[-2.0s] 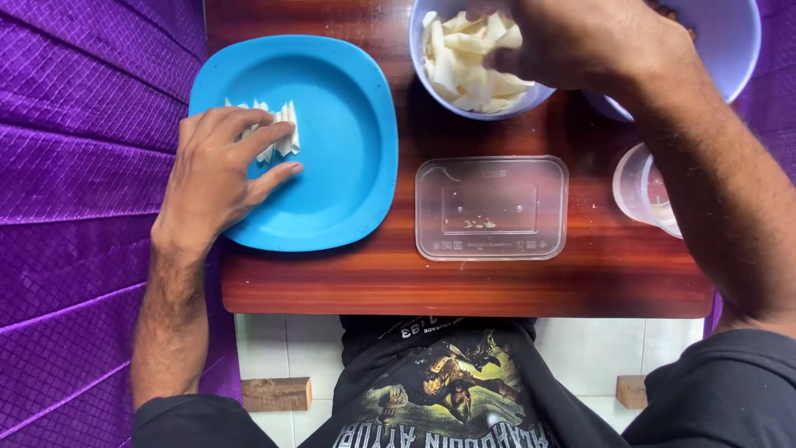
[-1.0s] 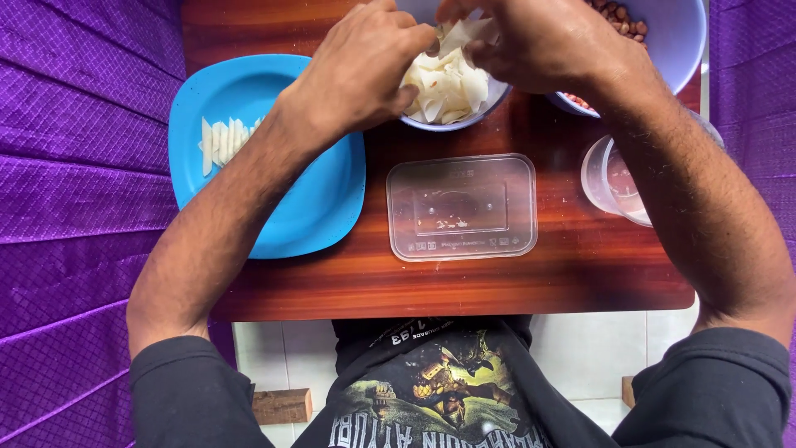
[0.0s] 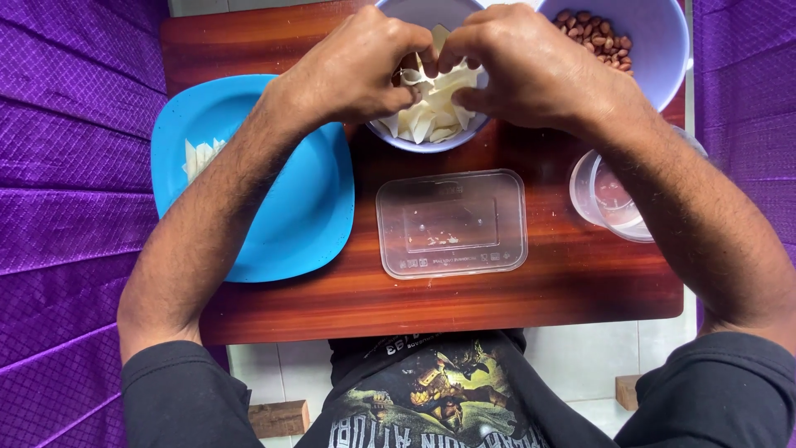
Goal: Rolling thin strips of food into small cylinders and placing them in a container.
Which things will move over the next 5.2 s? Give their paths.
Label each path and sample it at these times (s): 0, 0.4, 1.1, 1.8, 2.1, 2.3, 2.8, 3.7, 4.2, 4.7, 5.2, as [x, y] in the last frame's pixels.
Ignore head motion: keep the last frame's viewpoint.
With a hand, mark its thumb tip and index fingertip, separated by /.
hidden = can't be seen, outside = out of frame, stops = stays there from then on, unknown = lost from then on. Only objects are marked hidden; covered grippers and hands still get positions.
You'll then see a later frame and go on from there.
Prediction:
thin white square pastry wrapper: [429, 77] [422, 91] [447, 73] [430, 64] [437, 61] [446, 57] [440, 50] [426, 64] [439, 63] [457, 56] [447, 79]
left hand: [403, 86]/[428, 77] [400, 87]/[421, 80] [435, 86]/[419, 80] [435, 89]/[414, 62] [425, 70]/[411, 35] [433, 67]/[417, 37] [427, 56]/[412, 37] [426, 94]/[413, 25] [438, 83]/[416, 79] [436, 95]/[433, 73] [424, 92]/[396, 54]
right hand: [465, 95]/[444, 73] [462, 101]/[456, 98] [472, 70]/[467, 68] [420, 78]/[420, 75] [444, 84]/[427, 56] [440, 88]/[425, 53] [451, 61]/[450, 45] [436, 65]/[426, 60] [449, 59]/[438, 68] [449, 78]/[450, 31] [456, 71]/[444, 72]

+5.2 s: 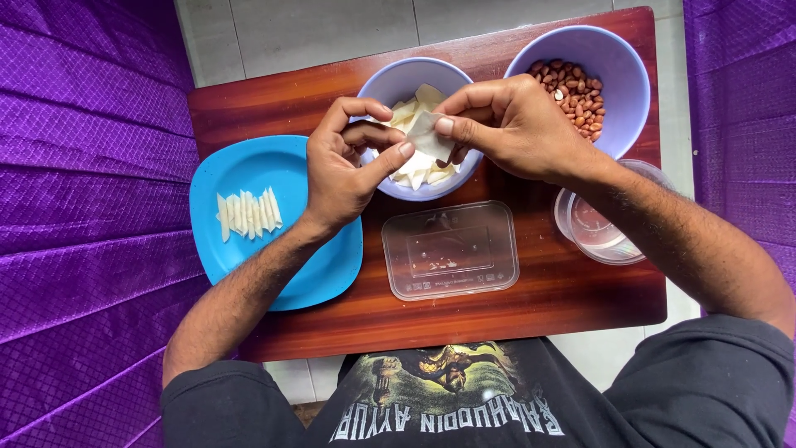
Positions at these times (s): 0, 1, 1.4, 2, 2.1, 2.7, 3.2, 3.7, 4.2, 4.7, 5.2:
thin white square pastry wrapper: [430, 136] [435, 169] [447, 215] [460, 237] [456, 245] [452, 230] [448, 227] [442, 239] [453, 216] stops
left hand: [411, 147]/[384, 118] [430, 172]/[416, 144] [441, 205]/[436, 193] [453, 225]/[451, 219] [450, 221]/[448, 217] [441, 228]/[429, 208] [438, 230]/[424, 211] [437, 230]/[435, 219] [435, 231]/[434, 227] [430, 230]/[430, 230] [457, 255]/[447, 261]
right hand: [437, 130]/[428, 127] [443, 158]/[441, 161] [445, 202]/[453, 205] [457, 209]/[460, 228] [451, 221]/[456, 223] [454, 210]/[446, 201] [454, 212]/[446, 222] [443, 243]/[445, 235] [463, 211]/[463, 209] [466, 209]/[467, 210] [466, 204]/[469, 192]

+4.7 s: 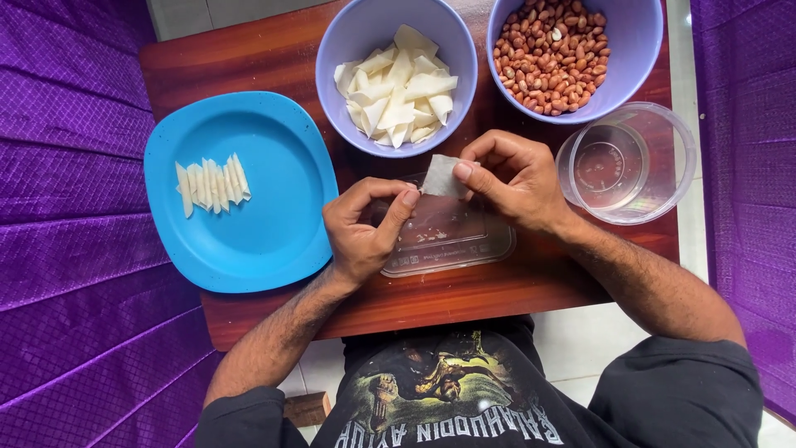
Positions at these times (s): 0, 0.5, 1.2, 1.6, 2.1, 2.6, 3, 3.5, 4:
thin white square pastry wrapper: [444, 177] [445, 174] [447, 203] [443, 201] [436, 205] [435, 193] [434, 193] [445, 212] [444, 221]
left hand: [414, 190]/[414, 190] [446, 218]/[434, 225] [449, 221]/[448, 213] [439, 208]/[433, 189] [440, 209]/[433, 179] [441, 209]/[431, 172] [440, 211]/[429, 168] [427, 202]/[412, 165] [446, 220]/[442, 218]
right hand: [455, 166]/[456, 169] [455, 162]/[458, 148] [445, 179]/[434, 176] [448, 169]/[431, 172] [441, 180]/[438, 172] [439, 193]/[435, 160] [448, 173]/[436, 159] [447, 189]/[432, 170] [446, 200]/[449, 186]

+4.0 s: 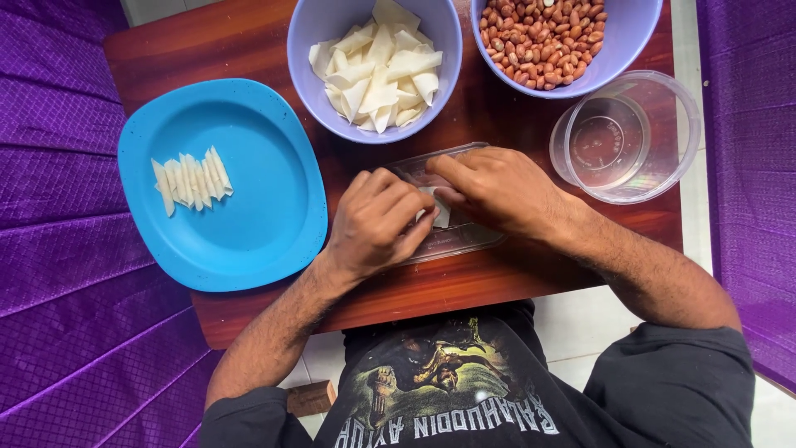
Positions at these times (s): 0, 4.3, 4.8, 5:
right hand: [438, 185]/[441, 170] [539, 19]/[529, 14] unknown

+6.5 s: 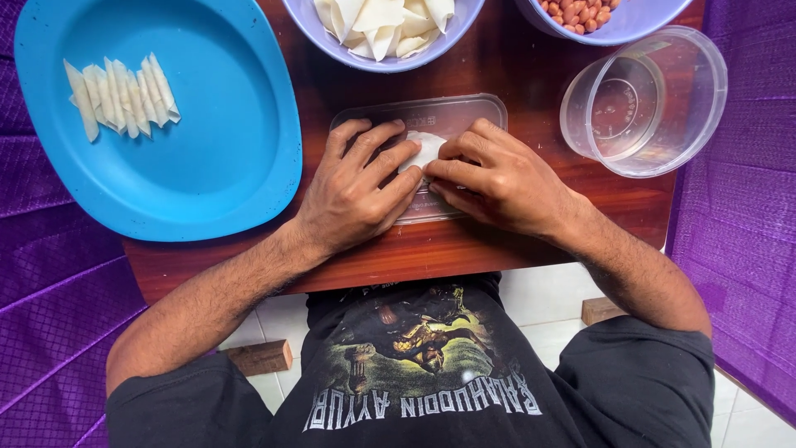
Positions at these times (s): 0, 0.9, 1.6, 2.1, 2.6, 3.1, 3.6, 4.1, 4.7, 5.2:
left hand: [419, 175]/[417, 172] [421, 168]/[416, 169] [421, 164]/[417, 166] [420, 166]/[418, 167] [418, 169]/[417, 170] [417, 167]/[416, 170] [415, 169]/[417, 168] [416, 166]/[415, 167] [414, 164]/[410, 162] [414, 157]/[407, 158]
right hand: [436, 176]/[430, 171] [431, 163]/[432, 162] [430, 168]/[430, 163] [430, 162]/[430, 162] [428, 165]/[430, 164] [430, 173]/[433, 174] [430, 165]/[430, 167] [426, 167]/[425, 162] [419, 162]/[423, 154] [422, 165]/[423, 152]

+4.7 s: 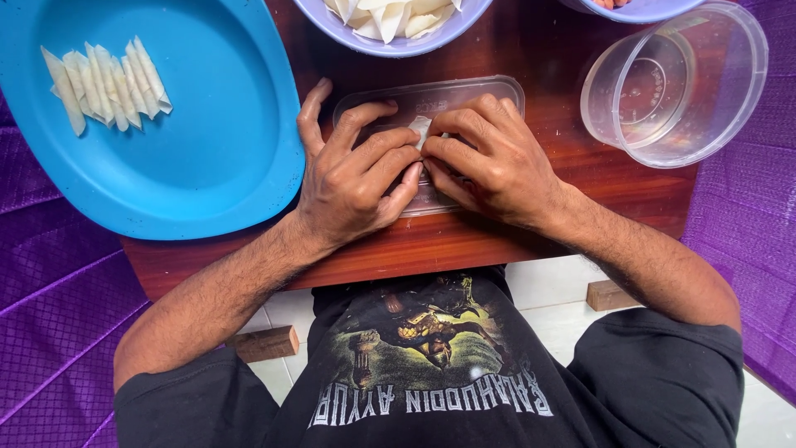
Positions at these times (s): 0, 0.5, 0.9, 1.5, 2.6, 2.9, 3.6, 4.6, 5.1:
left hand: [419, 154]/[414, 152] [419, 148]/[412, 148] [420, 146]/[413, 146] [420, 145]/[413, 148] [414, 136]/[411, 136] [411, 134]/[409, 135] [413, 138]/[410, 138] [412, 136]/[413, 134] [414, 137]/[415, 130]
right hand: [424, 152]/[429, 144] [427, 156]/[428, 142] [428, 147]/[433, 141] [427, 146]/[433, 142] [427, 141]/[431, 136] stops

